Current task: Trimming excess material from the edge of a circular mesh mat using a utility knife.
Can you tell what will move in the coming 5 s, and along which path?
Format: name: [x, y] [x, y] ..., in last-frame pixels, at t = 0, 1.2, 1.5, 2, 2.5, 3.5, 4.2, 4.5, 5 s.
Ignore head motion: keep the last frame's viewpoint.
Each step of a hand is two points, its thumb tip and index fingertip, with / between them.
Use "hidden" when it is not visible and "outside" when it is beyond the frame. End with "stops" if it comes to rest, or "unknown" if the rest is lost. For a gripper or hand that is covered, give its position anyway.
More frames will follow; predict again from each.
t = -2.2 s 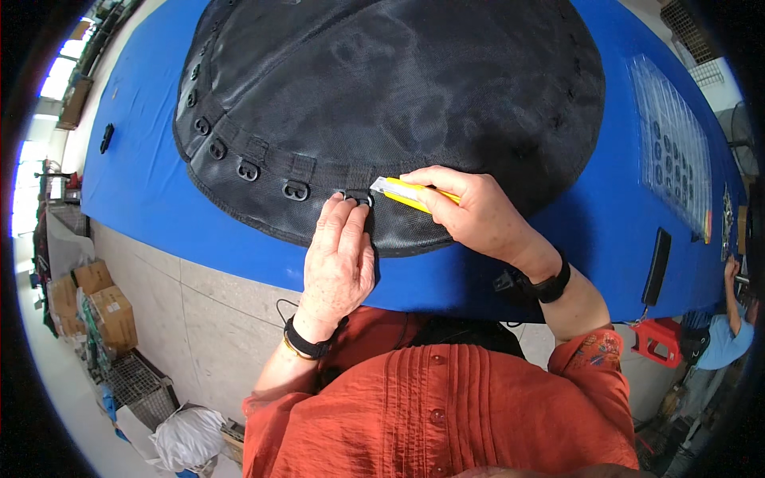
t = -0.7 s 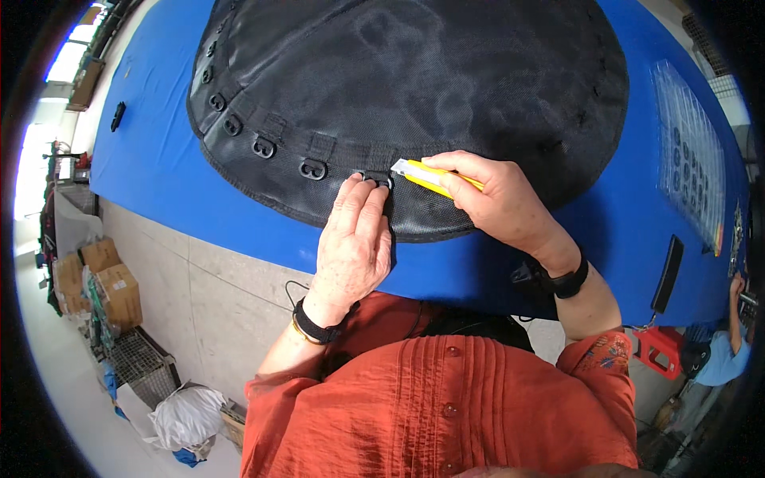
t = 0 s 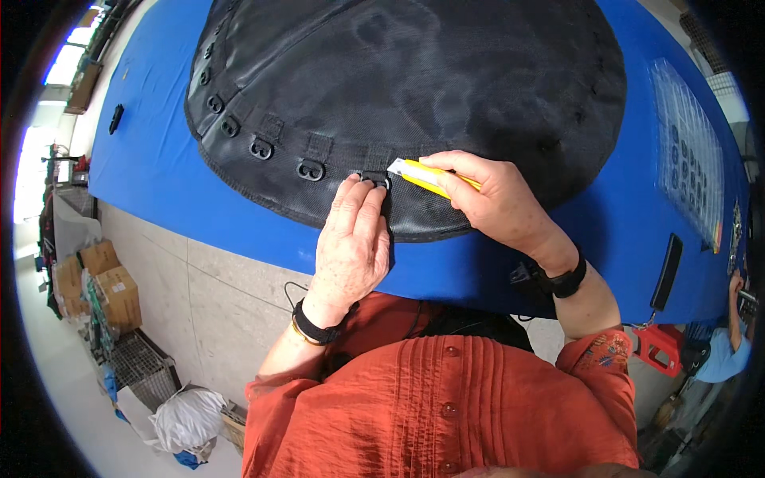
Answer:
yellow utility knife: [433, 178] [424, 157] [432, 160] [450, 162] [447, 159] [473, 163] [437, 182] stops
right hand: [442, 174]/[432, 164] [428, 156]/[421, 142] [432, 160]/[425, 147] [446, 156]/[438, 152] [447, 155]/[435, 150] [486, 165]/[467, 146] [454, 196]/[429, 167] stops

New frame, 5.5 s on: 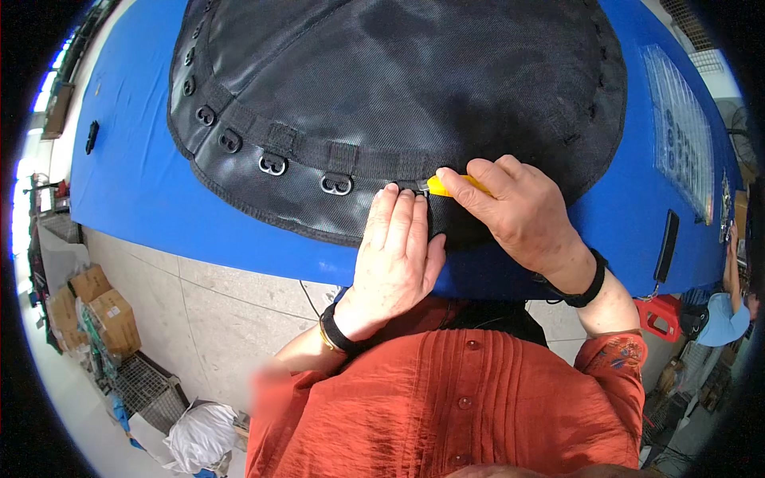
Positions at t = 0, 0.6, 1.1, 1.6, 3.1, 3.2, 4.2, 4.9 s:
yellow utility knife: [455, 186] [457, 185] [450, 177] [444, 178] [448, 176] [448, 175] [450, 164] [478, 183]
right hand: [472, 203]/[450, 174] [475, 200]/[454, 170] [466, 192]/[449, 163] [465, 186]/[444, 168] [462, 190]/[445, 167] [462, 190]/[445, 167] [462, 179]/[449, 151] [478, 200]/[469, 157]

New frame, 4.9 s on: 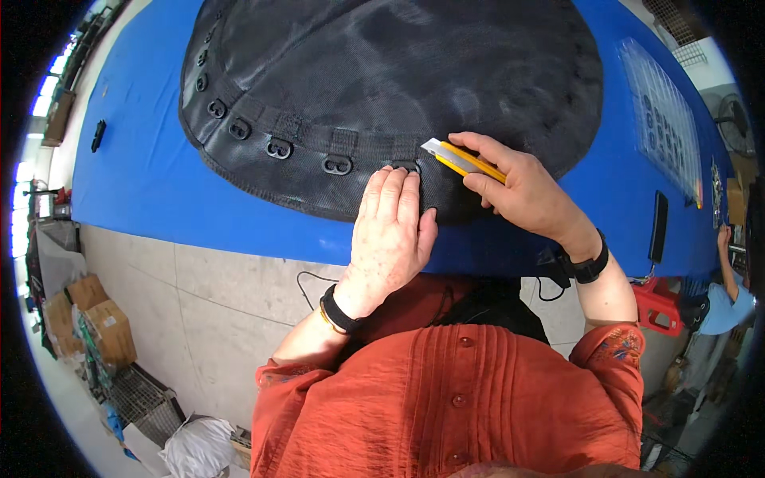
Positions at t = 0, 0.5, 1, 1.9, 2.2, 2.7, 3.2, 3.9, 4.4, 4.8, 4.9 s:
yellow utility knife: [467, 165] [458, 175] stops
left hand: [424, 213]/[414, 171] [421, 214]/[412, 174] [421, 218]/[413, 176] [418, 215]/[412, 176] [414, 214]/[411, 176] stops
right hand: [468, 179]/[458, 143] [461, 186]/[444, 153] stops

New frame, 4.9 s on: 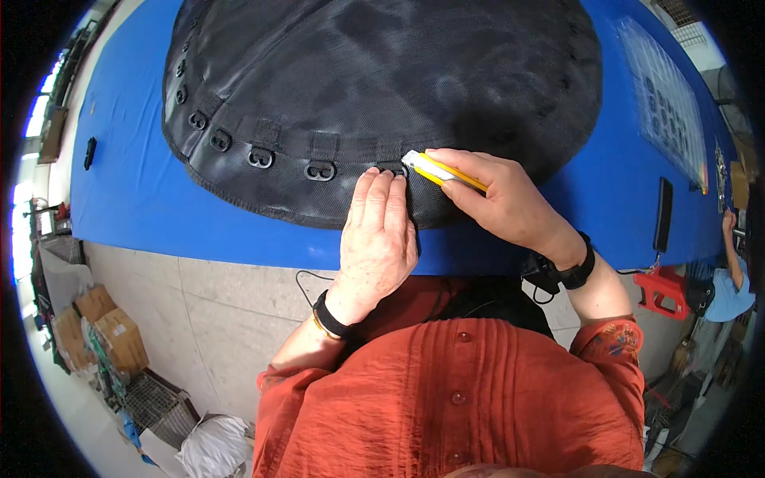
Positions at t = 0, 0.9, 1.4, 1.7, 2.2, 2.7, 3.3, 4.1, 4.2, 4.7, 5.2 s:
yellow utility knife: [445, 173] [445, 174] [444, 170] [446, 172] [445, 172] [445, 172] [443, 172] [454, 149] [456, 149] [461, 146] [463, 156]
right hand: [446, 184]/[429, 153] [446, 186]/[429, 153] [445, 180]/[428, 152] [447, 182]/[430, 153] [447, 182]/[432, 153] [447, 183]/[430, 153] [447, 183]/[431, 153] [454, 167]/[448, 129] [458, 167]/[451, 129] [472, 160]/[474, 123] [644, 201]/[663, 205]

